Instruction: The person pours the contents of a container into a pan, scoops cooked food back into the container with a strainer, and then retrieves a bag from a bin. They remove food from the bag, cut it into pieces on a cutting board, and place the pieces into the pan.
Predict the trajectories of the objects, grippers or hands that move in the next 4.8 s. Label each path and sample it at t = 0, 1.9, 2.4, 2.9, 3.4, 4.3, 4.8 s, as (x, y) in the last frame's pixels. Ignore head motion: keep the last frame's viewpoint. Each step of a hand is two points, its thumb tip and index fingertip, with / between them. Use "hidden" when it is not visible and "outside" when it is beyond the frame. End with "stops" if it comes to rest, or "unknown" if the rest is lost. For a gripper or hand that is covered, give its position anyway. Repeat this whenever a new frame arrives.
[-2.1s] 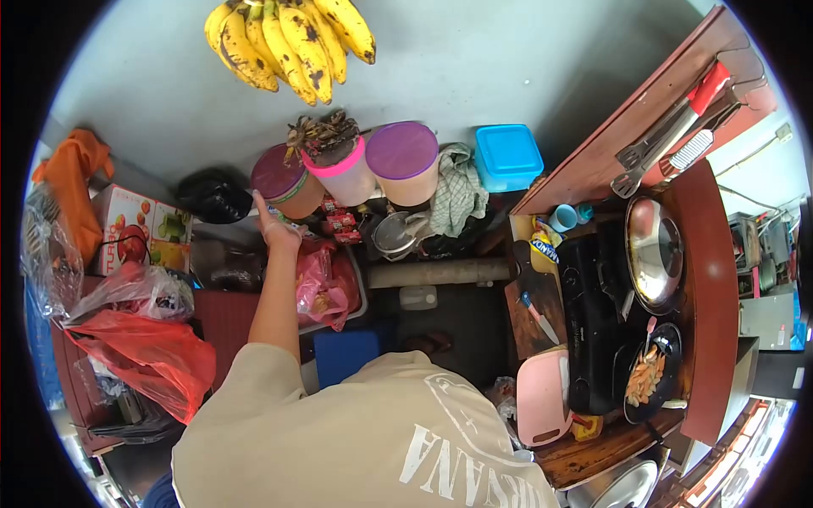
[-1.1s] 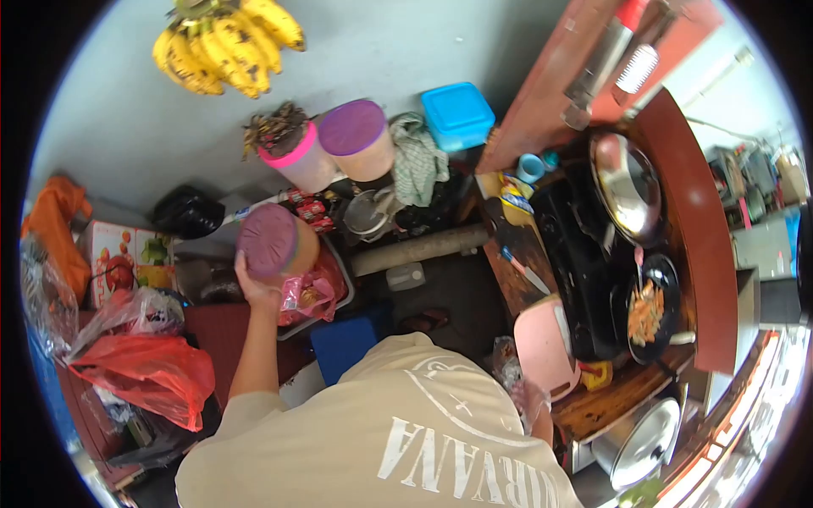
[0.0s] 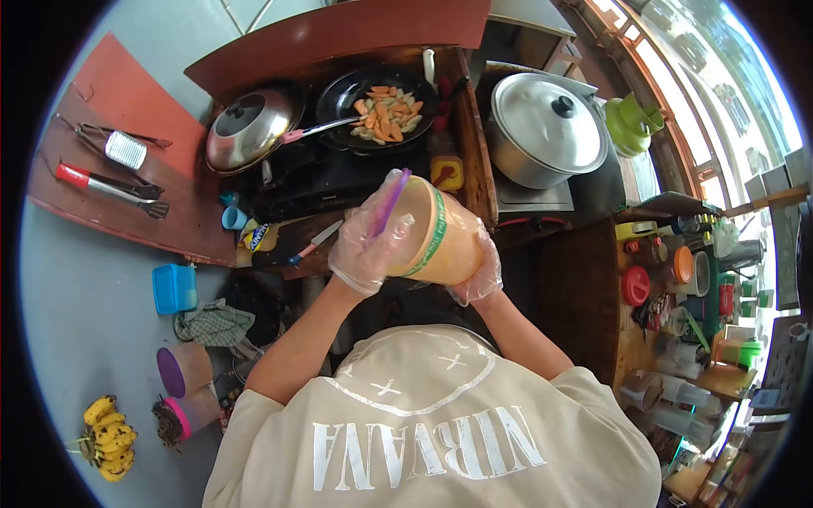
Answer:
translucent orange plastic container: (438, 235) (442, 232) (398, 246) (389, 231) stops
round purple plastic lid: (393, 202) (360, 265) (369, 246) (369, 246) (369, 246) hidden hidden
left hand: (405, 221)/(398, 177) (335, 263)/(352, 262) (356, 252)/(373, 249) (321, 269)/(308, 258) (232, 297)/(223, 292) (242, 120)/(235, 119) (236, 104)/(228, 104)
right hand: (481, 231)/(453, 211) (428, 252)/(414, 237) (440, 235)/(411, 234) (421, 234)/(409, 243) (431, 250)/(418, 260) (466, 278)/(455, 285) (262, 181)/(270, 198)

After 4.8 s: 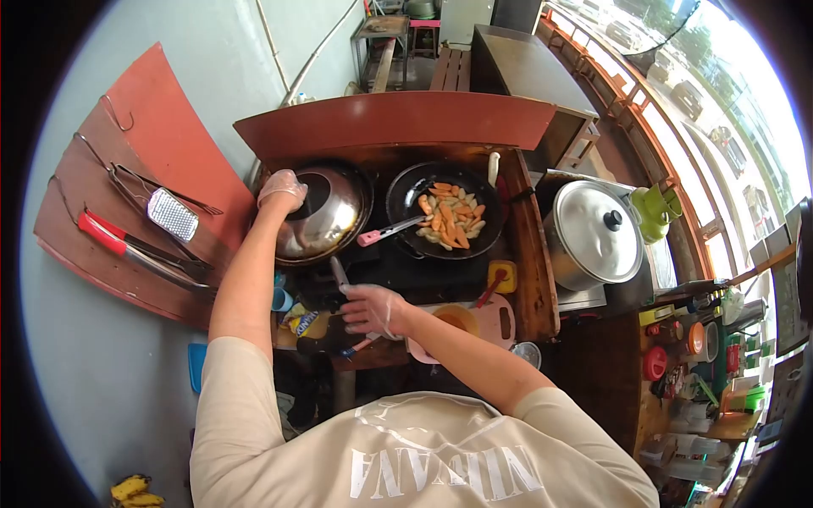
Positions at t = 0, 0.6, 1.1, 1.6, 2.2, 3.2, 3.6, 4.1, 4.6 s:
domed steel wok lid: (313, 212) (299, 166) (293, 169) (311, 208) (304, 211) stops
wire mesh strainer with steel handle: hidden (325, 202) (337, 182) (445, 181) (516, 201) (530, 206) (501, 189) (496, 189) (490, 188)
steel spatula with pink handle: (395, 227) (395, 227) (395, 227) (395, 227) (395, 227) (395, 227) (410, 226) (411, 192) (415, 205)
left hand: (304, 186)/(292, 183) (277, 131)/(262, 135) (268, 134)/(257, 135) (288, 180)/(282, 178) (459, 295)/(442, 295) (438, 265)/(423, 262) (395, 237)/(391, 233) (390, 207)/(386, 202) (392, 217)/(391, 216)
right hand: (347, 290)/(346, 303) (317, 277)/(323, 284) (374, 264)/(386, 276) (468, 272)/(473, 285) (530, 289)/(535, 303) (544, 297)/(550, 313) (523, 308)/(522, 294) (507, 296)/(511, 293) (503, 290)/(505, 289)

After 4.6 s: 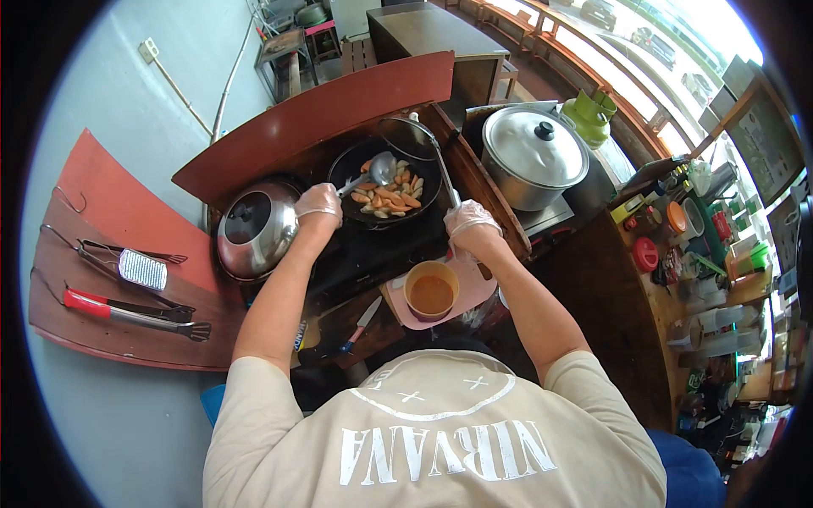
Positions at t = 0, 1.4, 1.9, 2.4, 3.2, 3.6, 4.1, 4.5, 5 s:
wire mesh strainer with steel handle: (408, 138) (417, 165) (415, 161) (424, 177) (416, 173) (415, 165) (412, 174) (417, 174) (401, 180)
steel spatula with pink handle: (352, 184) (327, 160) (324, 190) (347, 210) (329, 201) (352, 212) (367, 202) (357, 198) (348, 188)
fried sausage and meatball pieces: (389, 192) (389, 192) (394, 182) (401, 189) (399, 183) (406, 174) (412, 177) (416, 176) (394, 182)
left hand: (332, 199)/(331, 200) (307, 174)/(305, 175) (298, 195)/(296, 194) (322, 219)/(321, 217) (305, 196)/(303, 193) (331, 217)/(328, 217) (358, 214)/(352, 218) (347, 214)/(340, 218) (331, 210)/(329, 210)
right hand: (455, 224)/(459, 224) (463, 215)/(464, 222) (491, 256)/(480, 246) (467, 236)/(465, 241) (463, 229)/(461, 231) (471, 224)/(472, 229) (479, 230)/(479, 241) (486, 232)/(478, 242) (461, 232)/(457, 240)

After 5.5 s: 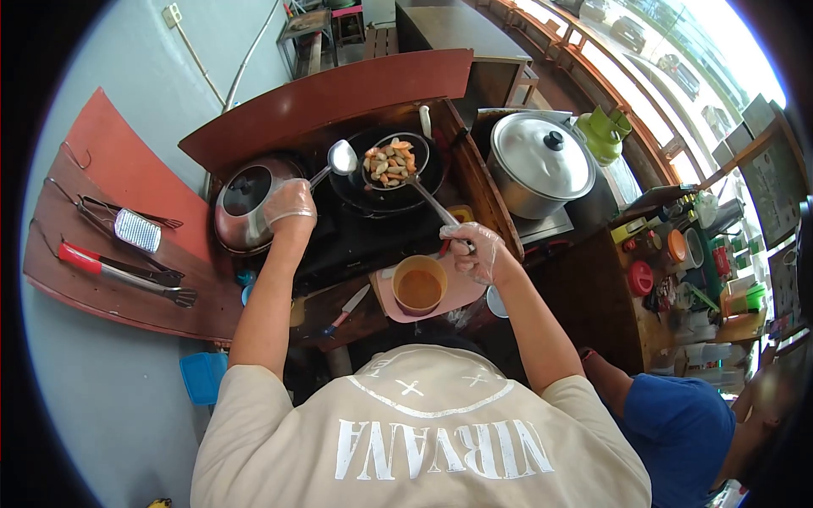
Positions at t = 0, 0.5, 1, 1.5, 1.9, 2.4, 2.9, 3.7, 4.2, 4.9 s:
wire mesh strainer with steel handle: (398, 160) (405, 130) (414, 131) (423, 158) (426, 165) (413, 168) (415, 163) (427, 161) (408, 170) (399, 167)
steel spatula with pink handle: (319, 177) (347, 196) (380, 200) (371, 187) (363, 172) (352, 167) (336, 186) (347, 182) (338, 177) (349, 203)
fried sausage and meatball pieces: (390, 163) (399, 132) (409, 132) (417, 160) (420, 167) (408, 168) (410, 165) (423, 163) (403, 171) (395, 167)
left hand: (301, 189)/(302, 192) (327, 207)/(323, 207) (366, 209)/(359, 212) (367, 194)/(360, 198) (349, 187)/(343, 188) (337, 191)/(333, 193) (326, 198)/(324, 203) (336, 201)/(330, 201) (328, 200)/(324, 202) (418, 220)/(422, 229)
right hand: (452, 231)/(454, 236) (459, 200)/(467, 211) (474, 206)/(476, 214) (473, 232)/(478, 241) (469, 233)/(472, 241) (452, 231)/(454, 236) (457, 232)/(458, 236) (467, 237)/(474, 245) (445, 235)/(456, 241) (411, 250)/(418, 263)

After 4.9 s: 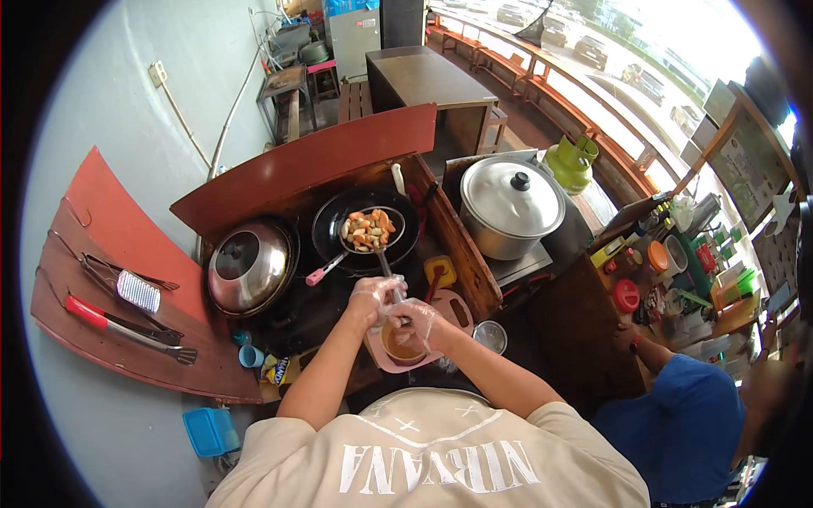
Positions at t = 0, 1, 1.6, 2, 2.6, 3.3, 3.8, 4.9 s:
translucent orange plastic container: (403, 340) (403, 340) (403, 340) (403, 340) (403, 340) (402, 326) (406, 324) (488, 309)
wire mesh strainer with steel handle: (372, 230) (359, 213) (361, 212) (362, 215) (360, 212) (365, 208) (369, 216) (374, 214)
fried sausage and meatball pieces: (368, 230) (358, 214) (358, 214) (360, 216) (357, 213) (364, 209) (368, 218) (374, 215)
left hand: (396, 277)/(400, 285) (364, 285)/(366, 278) (359, 282)/(360, 275) (358, 282)/(359, 278) (351, 285)/(353, 277) (352, 286)/(354, 277) (350, 288)/(351, 276) (356, 290)/(356, 283)
right hand: (390, 306)/(397, 317) (430, 335)/(441, 354) (444, 334)/(459, 353) (440, 339)/(453, 357) (422, 356)/(425, 349) (417, 337)/(417, 339) (419, 329)/(414, 330) (485, 339)/(477, 321)

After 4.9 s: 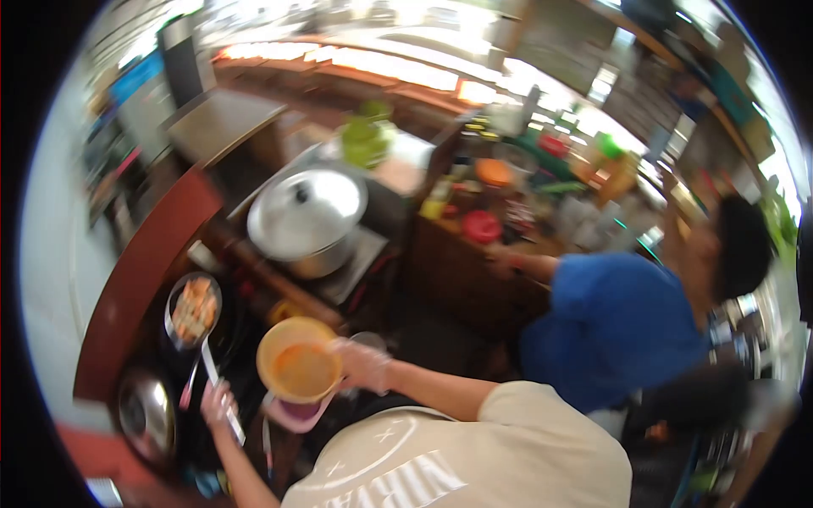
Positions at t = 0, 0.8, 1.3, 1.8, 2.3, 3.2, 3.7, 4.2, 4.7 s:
translucent orange plastic container: (300, 361) (399, 314) (425, 300) (424, 295) (397, 306) (219, 315) (205, 309) (188, 313) (173, 325)
wire mesh strainer with steel handle: (193, 309) (197, 311) (211, 303) (210, 299) (191, 307) (176, 322) (152, 323) (130, 311) (137, 307)
fried sausage and meatball pieces: (193, 310) (197, 311) (211, 303) (210, 299) (191, 307) (177, 323) (154, 326) (136, 317) (166, 311)
left hand: (221, 385)/(218, 378) (231, 376)/(235, 371) (234, 365)/(242, 363) (239, 361)/(245, 358) (223, 372)/(220, 367) (216, 389)/(215, 378) (194, 399)/(191, 385) (172, 393)/(160, 376) (169, 395)/(154, 379)
right hand: (334, 373)/(322, 358) (423, 300)/(391, 313) (448, 288)/(410, 302) (446, 285)/(410, 298) (419, 295)/(389, 307) (238, 287)/(244, 292) (215, 284)/(225, 282) (180, 286)/(191, 287) (169, 296)/(179, 298)

